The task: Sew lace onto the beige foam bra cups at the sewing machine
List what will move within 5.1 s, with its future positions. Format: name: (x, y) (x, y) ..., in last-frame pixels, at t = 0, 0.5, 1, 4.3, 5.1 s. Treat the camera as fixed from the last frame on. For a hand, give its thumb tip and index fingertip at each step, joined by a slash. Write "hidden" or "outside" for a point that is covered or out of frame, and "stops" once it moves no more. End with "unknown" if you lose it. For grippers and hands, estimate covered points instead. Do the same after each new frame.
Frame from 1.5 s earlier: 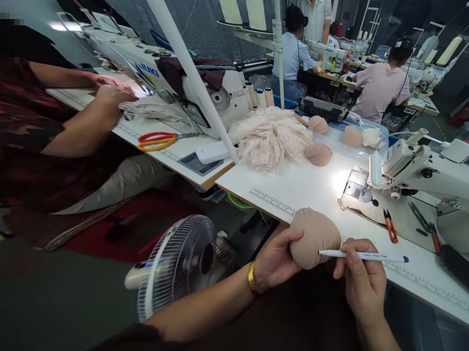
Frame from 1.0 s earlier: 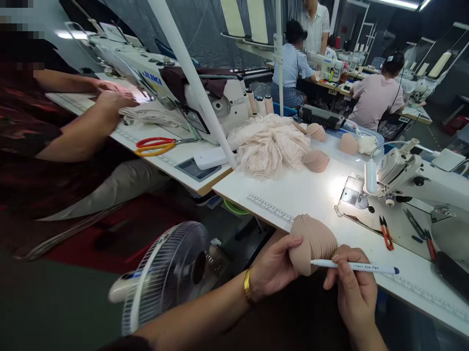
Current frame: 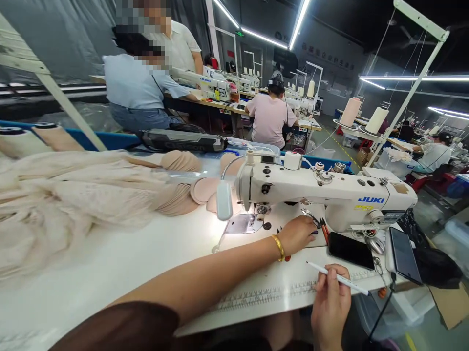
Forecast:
white marking pen: (337, 278) (343, 272) (328, 273) hidden hidden
small blue pen cap: (314, 232) (308, 251) (298, 268) hidden hidden
orange thread snips: (285, 249) (285, 249) (285, 249) (286, 263) (222, 287)
cream lace piece: hidden hidden hidden (105, 90) (208, 317)
cream lace piece: hidden hidden hidden (67, 120) outside
left hand: (321, 238)/(318, 238) (310, 253)/(309, 255) (297, 270)/(299, 271) outside (213, 314)/(246, 243)
right hand: (335, 271)/(328, 271) (334, 265)/(328, 265) (323, 269)/(313, 274) (283, 272)/(289, 262) (229, 287)/(235, 283)

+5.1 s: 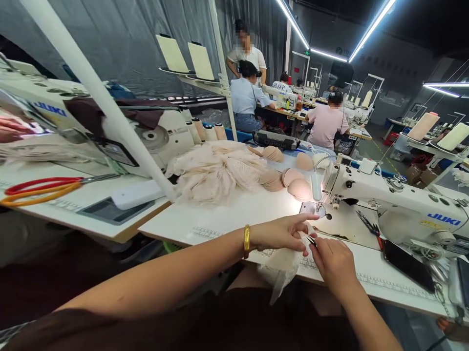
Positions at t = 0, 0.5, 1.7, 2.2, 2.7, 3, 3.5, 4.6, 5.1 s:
orange thread snips: (312, 242) (350, 247) (358, 258) (358, 258) (358, 258) (358, 258) (358, 258) (354, 248) (315, 226)
cream lace piece: (287, 263) (292, 229) (288, 244) (298, 240) (295, 240) (296, 245) (296, 273) (286, 242) (287, 243)
cream lace piece: (275, 277) hidden (236, 191) stops
single beige foam bra cup: hidden hidden hidden (271, 180) (272, 182) (294, 220) (269, 254) hidden hidden
right hand: (313, 244)/(313, 245) (344, 250)/(349, 242) (301, 233)/(301, 237) (310, 221)/(311, 229) (312, 219)/(309, 224) (310, 217)/(308, 224) (297, 240)/(297, 246) (356, 259)/(358, 256) (316, 232)/(321, 238)

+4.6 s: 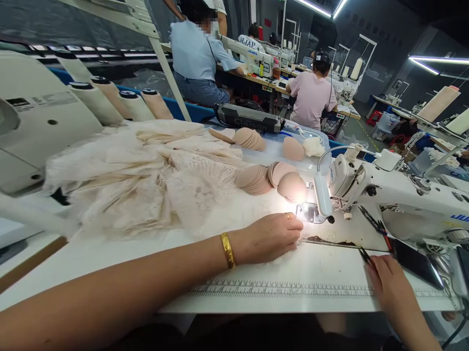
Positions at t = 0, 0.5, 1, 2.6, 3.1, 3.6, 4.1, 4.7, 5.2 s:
orange thread snips: (367, 258) (322, 240) (341, 241) (331, 235) (353, 240) (357, 244) (363, 252) stops
cream lace piece: (282, 255) (283, 257) (285, 257) hidden (287, 258) (293, 254) (301, 248) (301, 249) (309, 234)
left hand: (294, 245)/(291, 247) (296, 243)/(296, 246) (300, 241)/(302, 243) unknown
right hand: (369, 268)/(367, 261) (320, 242)/(326, 248) (338, 241)/(344, 246) (323, 236)/(337, 244) (347, 238)/(352, 241) (322, 256)/(322, 262) (321, 246)/(308, 243) (319, 244)/(308, 240) (320, 233)/(311, 229)

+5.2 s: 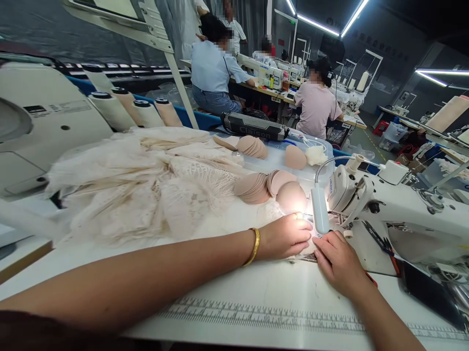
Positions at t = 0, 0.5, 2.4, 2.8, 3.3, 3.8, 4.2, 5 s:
cream lace piece: (308, 251) (307, 247) hidden (274, 285) (280, 290) (277, 293) (271, 284) (287, 286)
single beige foam bra cup: hidden hidden hidden (285, 269) (290, 274) (289, 275) (296, 283) (300, 292)
right hand: (319, 250)/(310, 245) (320, 245)/(313, 235) unknown

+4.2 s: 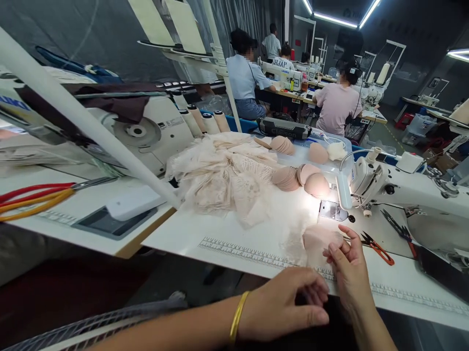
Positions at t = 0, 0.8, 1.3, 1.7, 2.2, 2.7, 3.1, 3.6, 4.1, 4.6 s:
cream lace piece: (304, 244) (316, 246) (316, 244) (316, 245) (335, 275) (332, 248) (333, 246) (333, 246) (332, 239) (332, 234)
single beige foam bra cup: (322, 246) (326, 251) (326, 249) (326, 250) (340, 247) (339, 233) (339, 231) (339, 231) (338, 227) (334, 223)
left hand: (327, 301)/(332, 280) (316, 223)/(319, 229) (321, 229)/(323, 229) (324, 232)/(327, 232) (320, 266)/(325, 272) (320, 235)/(320, 239) (323, 236)/(320, 237) (322, 235)/(321, 237) (321, 228)/(320, 231) (320, 223)/(321, 228)
right hand: (333, 243)/(339, 228) (333, 265)/(342, 244) (335, 262)/(343, 244) (335, 258)/(345, 241) (341, 244)/(334, 238) (346, 226)/(334, 224) (349, 225)/(338, 226) (350, 227)/(338, 227) (350, 226)/(338, 225) (347, 227)/(336, 230)

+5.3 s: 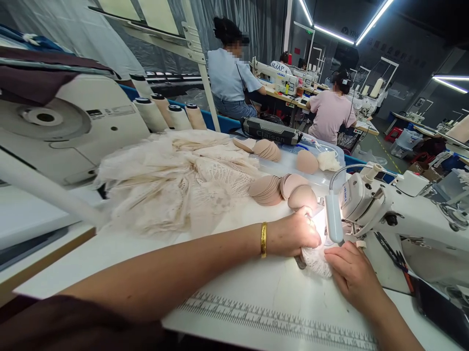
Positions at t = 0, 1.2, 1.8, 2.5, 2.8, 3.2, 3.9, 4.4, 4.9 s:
cream lace piece: (317, 259) (326, 253) (325, 256) (325, 259) (327, 257) (327, 255) (325, 256) (327, 253) (331, 254)
single beige foam bra cup: (320, 248) (324, 245) (320, 253) (317, 258) (318, 256) (321, 252) (322, 251) (324, 248) (327, 249)
left hand: (306, 240)/(303, 249) (318, 246)/(317, 248) (300, 276)/(307, 260) (304, 252)/(316, 253) (307, 251)/(320, 249) (306, 244)/(315, 245) (309, 240)/(315, 246) (315, 239)/(319, 242) (313, 237)/(319, 242)
right hand: (335, 261)/(324, 264) (343, 252)/(334, 239) (346, 254)/(336, 255) (343, 255)/(325, 245) (345, 253)/(330, 237) (345, 248)/(333, 230) (344, 256)/(326, 244) (344, 254)/(327, 239) (347, 247)/(340, 238)

